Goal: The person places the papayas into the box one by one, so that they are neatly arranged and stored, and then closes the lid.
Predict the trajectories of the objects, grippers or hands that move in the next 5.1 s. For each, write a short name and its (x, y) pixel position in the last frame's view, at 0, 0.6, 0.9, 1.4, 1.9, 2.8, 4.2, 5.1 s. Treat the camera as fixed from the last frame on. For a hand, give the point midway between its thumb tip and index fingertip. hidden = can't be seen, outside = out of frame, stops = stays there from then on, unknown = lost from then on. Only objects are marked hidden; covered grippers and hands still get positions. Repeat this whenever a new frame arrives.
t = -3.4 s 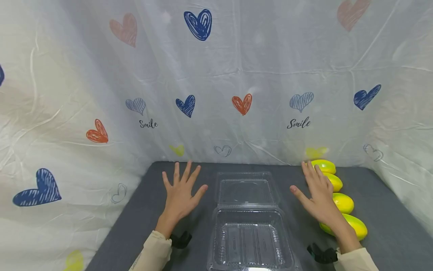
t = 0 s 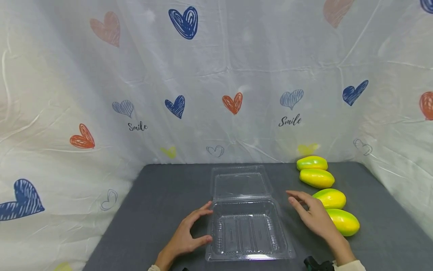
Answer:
yellow-green papaya: (338, 223) (338, 223) (338, 223) (338, 223) (336, 224) (335, 226) (323, 211) (298, 198)
right hand: (286, 196) (309, 202) (324, 206) (333, 214) (333, 215) (331, 218) (320, 207) (297, 195)

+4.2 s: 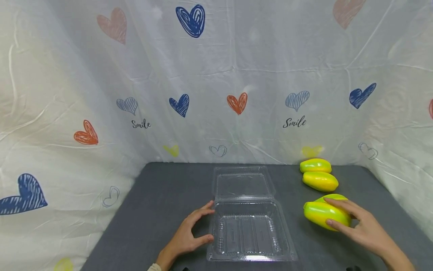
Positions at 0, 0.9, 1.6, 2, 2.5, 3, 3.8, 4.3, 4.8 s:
yellow-green papaya: (327, 215) (302, 201) (282, 199) (275, 202) (261, 207) (250, 210) (235, 214) (232, 215) (230, 216)
right hand: (323, 210) (301, 197) (282, 196) (273, 198) (260, 204) (247, 206) (232, 210) (228, 213) (228, 214)

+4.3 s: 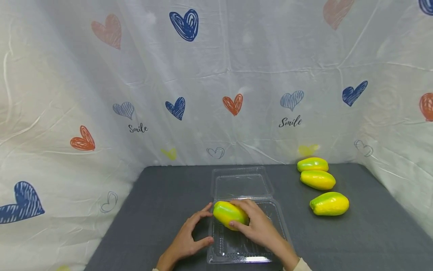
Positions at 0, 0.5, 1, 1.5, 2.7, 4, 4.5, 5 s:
right hand: (227, 214) (227, 215) (228, 216) (229, 216) (229, 215) (245, 208) (256, 206) (265, 203)

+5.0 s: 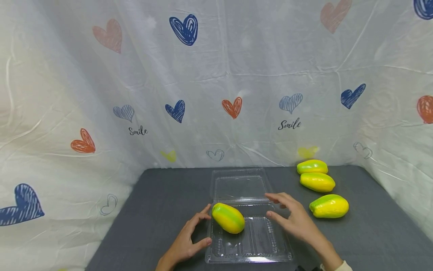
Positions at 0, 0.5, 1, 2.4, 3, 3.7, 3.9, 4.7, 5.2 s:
right hand: (265, 205) (273, 202) (281, 200) (299, 195) (307, 195) (317, 193) (321, 194) (327, 199) (326, 202)

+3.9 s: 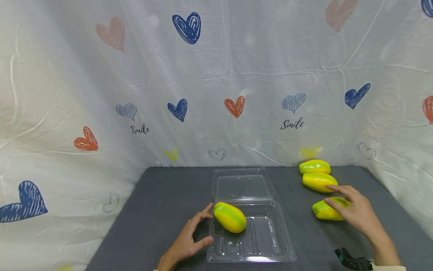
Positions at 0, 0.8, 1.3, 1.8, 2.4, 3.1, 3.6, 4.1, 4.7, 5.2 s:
yellow-green papaya: (332, 209) (333, 209) (333, 209) (332, 209) (332, 210) (331, 211) (329, 209) (326, 208) (316, 203) (299, 203)
right hand: (324, 194) (329, 200) (329, 203) (330, 204) (328, 205) (327, 204) (324, 204) (323, 203) (313, 201) (299, 200)

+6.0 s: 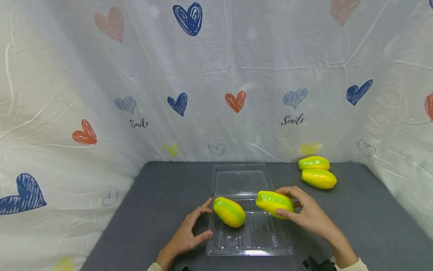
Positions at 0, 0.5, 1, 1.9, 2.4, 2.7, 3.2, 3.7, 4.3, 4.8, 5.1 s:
yellow-green papaya: (275, 204) (264, 208) (240, 227) (230, 237) stops
right hand: (274, 202) (263, 206) (240, 224) (230, 235) (230, 234) (233, 230) (245, 218) (260, 207) (271, 198) (283, 192) (291, 190)

